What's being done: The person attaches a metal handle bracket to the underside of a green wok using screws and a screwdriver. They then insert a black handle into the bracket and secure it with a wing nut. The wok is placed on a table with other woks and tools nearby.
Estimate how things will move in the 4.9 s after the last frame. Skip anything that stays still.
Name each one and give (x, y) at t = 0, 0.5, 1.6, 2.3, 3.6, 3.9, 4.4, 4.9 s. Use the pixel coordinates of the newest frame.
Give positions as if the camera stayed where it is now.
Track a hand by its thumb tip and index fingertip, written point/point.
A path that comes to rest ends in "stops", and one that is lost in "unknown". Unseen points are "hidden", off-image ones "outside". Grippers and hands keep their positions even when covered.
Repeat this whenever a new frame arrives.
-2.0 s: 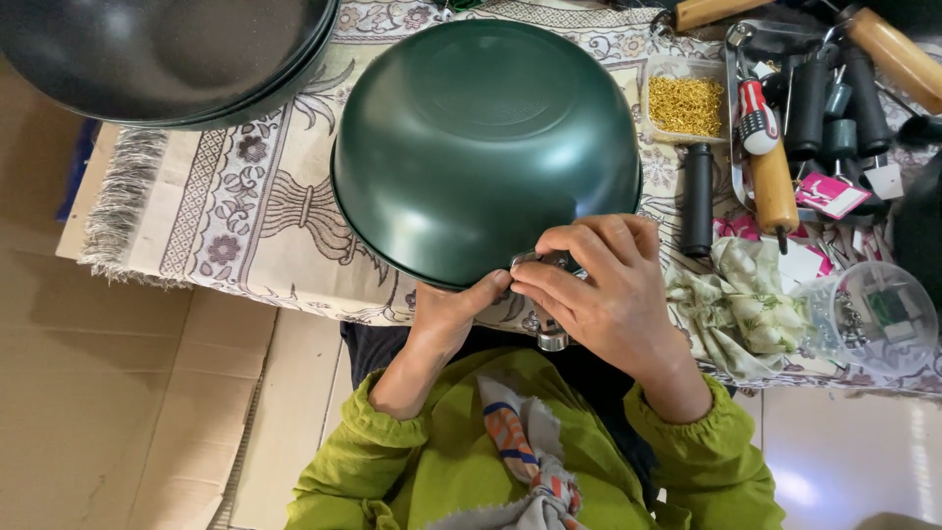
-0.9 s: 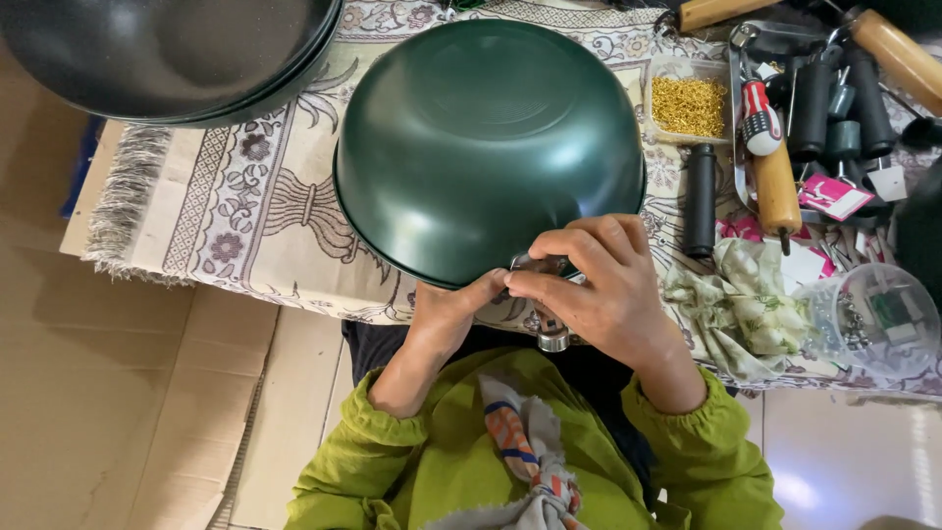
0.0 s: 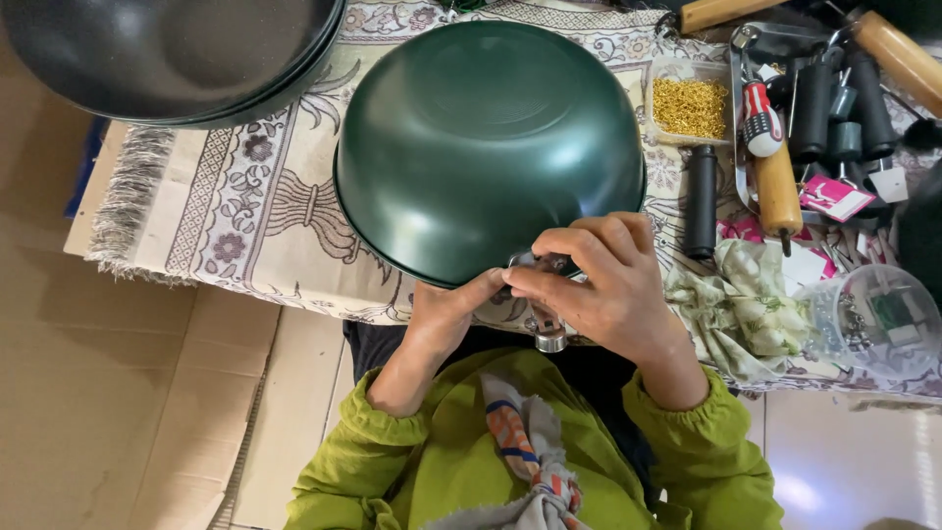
metal handle bracket: (545, 303) (541, 299) (538, 301) (539, 301) (513, 300) (520, 293) stops
small silver screw: hidden hidden hidden hidden hidden (670, 225) (672, 223) (611, 233)
left hand: (500, 275)/(490, 229) (499, 274)/(485, 222) (490, 268)/(478, 215) (491, 268)/(477, 213) (484, 272)/(474, 227) (482, 271)/(481, 239) (482, 258)/(483, 224) (482, 262)/(482, 234)
right hand: (501, 288)/(518, 275) (549, 264)/(525, 275) (562, 265)/(511, 272) (556, 262)/(511, 273) (599, 254)/(608, 253) (656, 226)/(675, 220) (657, 220)/(670, 217) (526, 259)/(520, 248)

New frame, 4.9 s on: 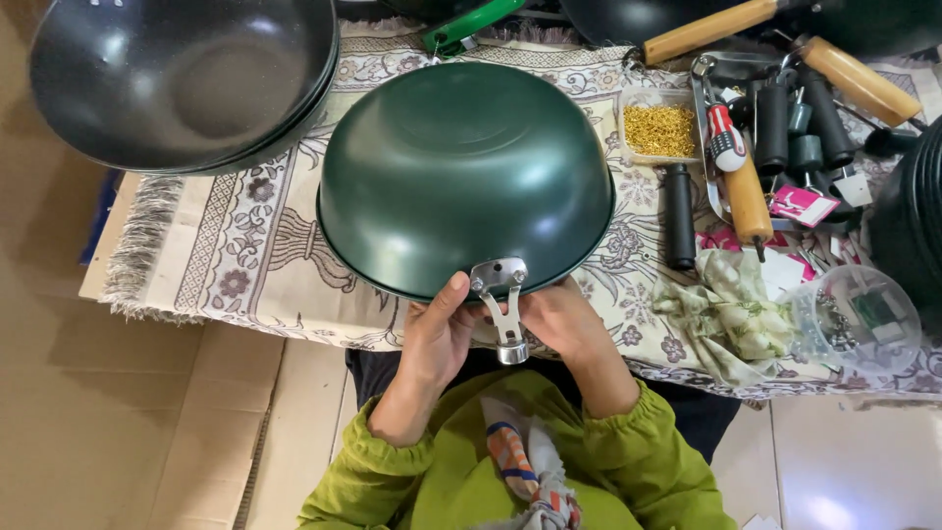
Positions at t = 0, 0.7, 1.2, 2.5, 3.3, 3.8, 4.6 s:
small silver screw: (590, 251) (496, 272) (494, 271) (503, 272) (497, 272) (493, 271) (508, 268)
small silver nut: hidden hidden hidden hidden hidden (650, 264) (569, 274)
left hand: (469, 285)/(468, 259) (461, 282)/(457, 252) (458, 279)/(453, 250) (467, 286)/(460, 249) (461, 285)/(454, 248) (462, 279)/(450, 242) (469, 291)/(467, 270)
right hand: (510, 280)/(504, 270) (500, 268)/(494, 271) (540, 367)/(534, 366) (503, 274)/(496, 267) (635, 254)/(641, 249) (643, 268)/(651, 262) (575, 272)/(573, 265)

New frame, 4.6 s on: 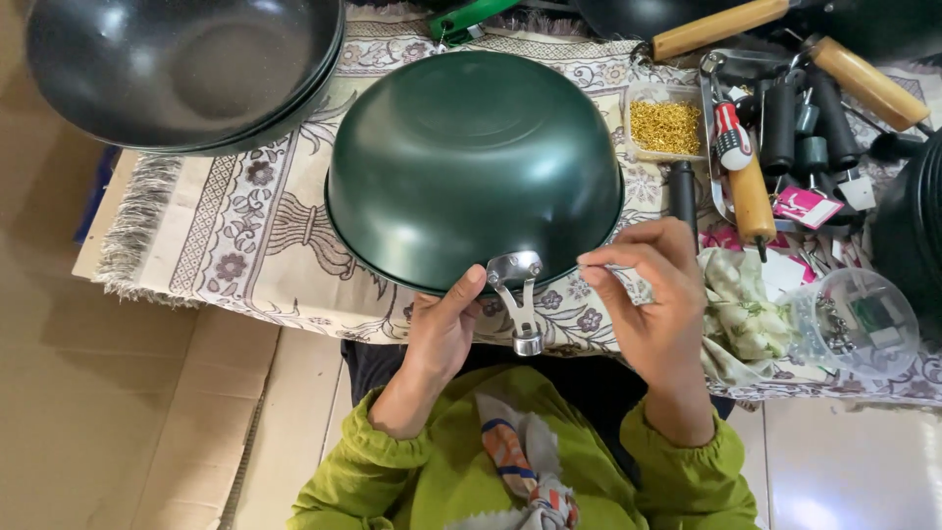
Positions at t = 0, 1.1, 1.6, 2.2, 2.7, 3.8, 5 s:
small silver nut: (580, 265) (517, 259) (519, 260) (511, 267) stops
left hand: (473, 281)/(472, 261) (476, 289)/(477, 273) (484, 281)/(481, 254) (514, 278)/(488, 236) (511, 273)/(485, 234) (486, 272)/(471, 233) (491, 268)/(487, 251)
right hand: (586, 263)/(585, 256) (519, 251)/(519, 255) (521, 254)/(523, 258) (513, 262)/(516, 263) (518, 270)/(505, 265) (509, 270)/(508, 267) (508, 267)/(512, 262)

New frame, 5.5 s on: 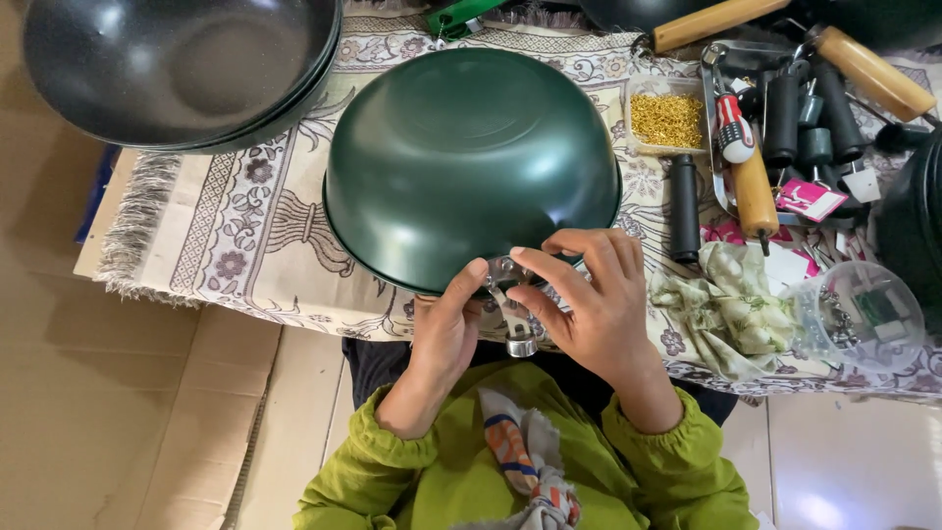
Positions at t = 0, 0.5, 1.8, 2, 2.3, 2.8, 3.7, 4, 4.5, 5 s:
left hand: (484, 258)/(481, 249) (489, 256)/(476, 256) (490, 252)/(475, 257) (490, 258)/(478, 263) (474, 277)/(474, 265) (470, 280)/(471, 290) (466, 274)/(472, 257) (469, 278)/(472, 262) (467, 283)/(476, 275) (463, 290)/(472, 275)
right hand: (510, 288)/(515, 254) (519, 285)/(520, 265) (542, 266)/(531, 269) (540, 268)/(534, 267) (537, 263)/(540, 260) (507, 273)/(505, 269) (529, 263)/(521, 255) (526, 259)/(530, 253) (498, 273)/(508, 275) (497, 286)/(501, 280)

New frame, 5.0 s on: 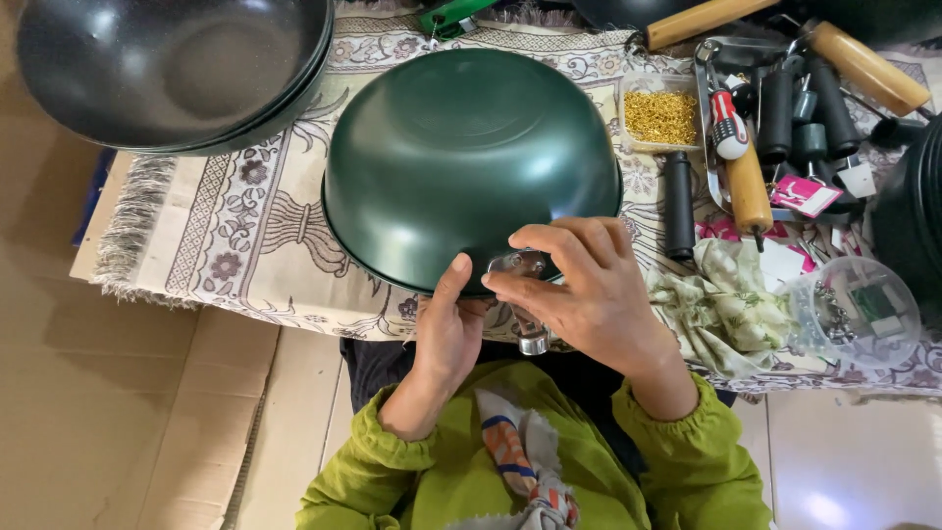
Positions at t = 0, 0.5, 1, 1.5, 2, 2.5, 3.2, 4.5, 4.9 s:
green wok with black interior: (473, 172) (473, 172) (472, 173) (474, 173) (474, 172) (473, 170) (474, 171) (495, 177) (528, 208)
metal handle bracket: (525, 308) (526, 308) (522, 304) (525, 303) (521, 300) (522, 298) (529, 304) (228, 227) (228, 227)
left hand: (460, 290)/(470, 275) (460, 288)/(472, 274) (460, 284)/(467, 270) (463, 282)/(469, 267) (462, 280)/(469, 267) (458, 282)/(468, 273) (464, 287)/(469, 272) (267, 269)/(316, 207) (303, 250)/(376, 206)
right hand: (490, 286)/(493, 280) (489, 285)/(498, 273) (511, 269)/(518, 259) (521, 260)/(520, 257) (531, 270)/(535, 254) (542, 266)/(542, 263) (501, 271)/(505, 277) outside (561, 24)/(559, 6)

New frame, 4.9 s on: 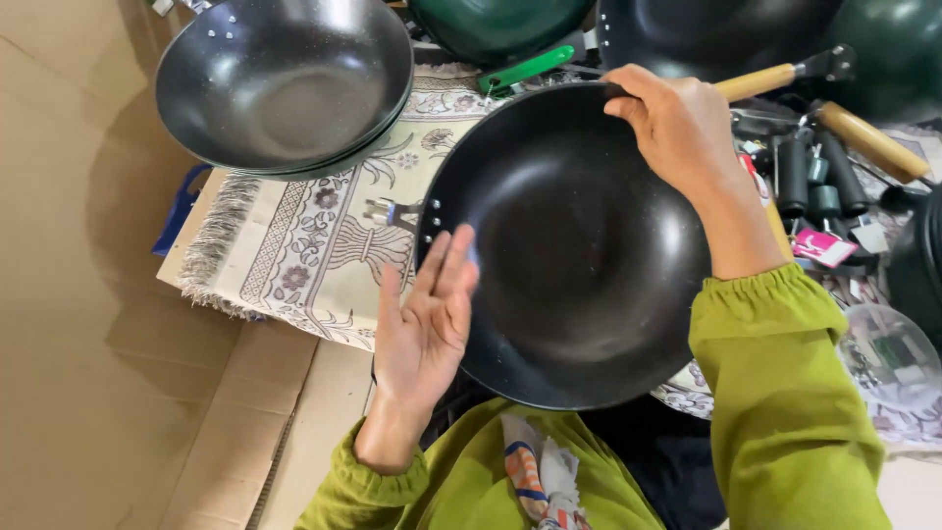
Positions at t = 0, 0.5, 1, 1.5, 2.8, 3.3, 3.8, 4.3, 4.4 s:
green wok with black interior: (574, 246) (557, 242) (540, 243) (537, 233) (555, 229) (552, 221) stops
flag-patterned screwdriver: (751, 174) (751, 174) (751, 174) (751, 174) (792, 133) (523, 191) (521, 200) stops
left hand: (388, 266)/(449, 234) (392, 243)/(402, 217) (434, 234)/(406, 190) (438, 254)/(400, 208) (417, 225)/(413, 188) (409, 223)/(415, 195) (408, 225)/(416, 200) (407, 227)/(420, 229) (407, 227)/(422, 214)
right hand: (612, 97)/(612, 84) (562, 113)/(562, 99) (544, 128)/(541, 100) (773, 155)/(775, 136) (794, 149)/(799, 126) (530, 209)/(518, 180) (527, 217)/(518, 193) stops

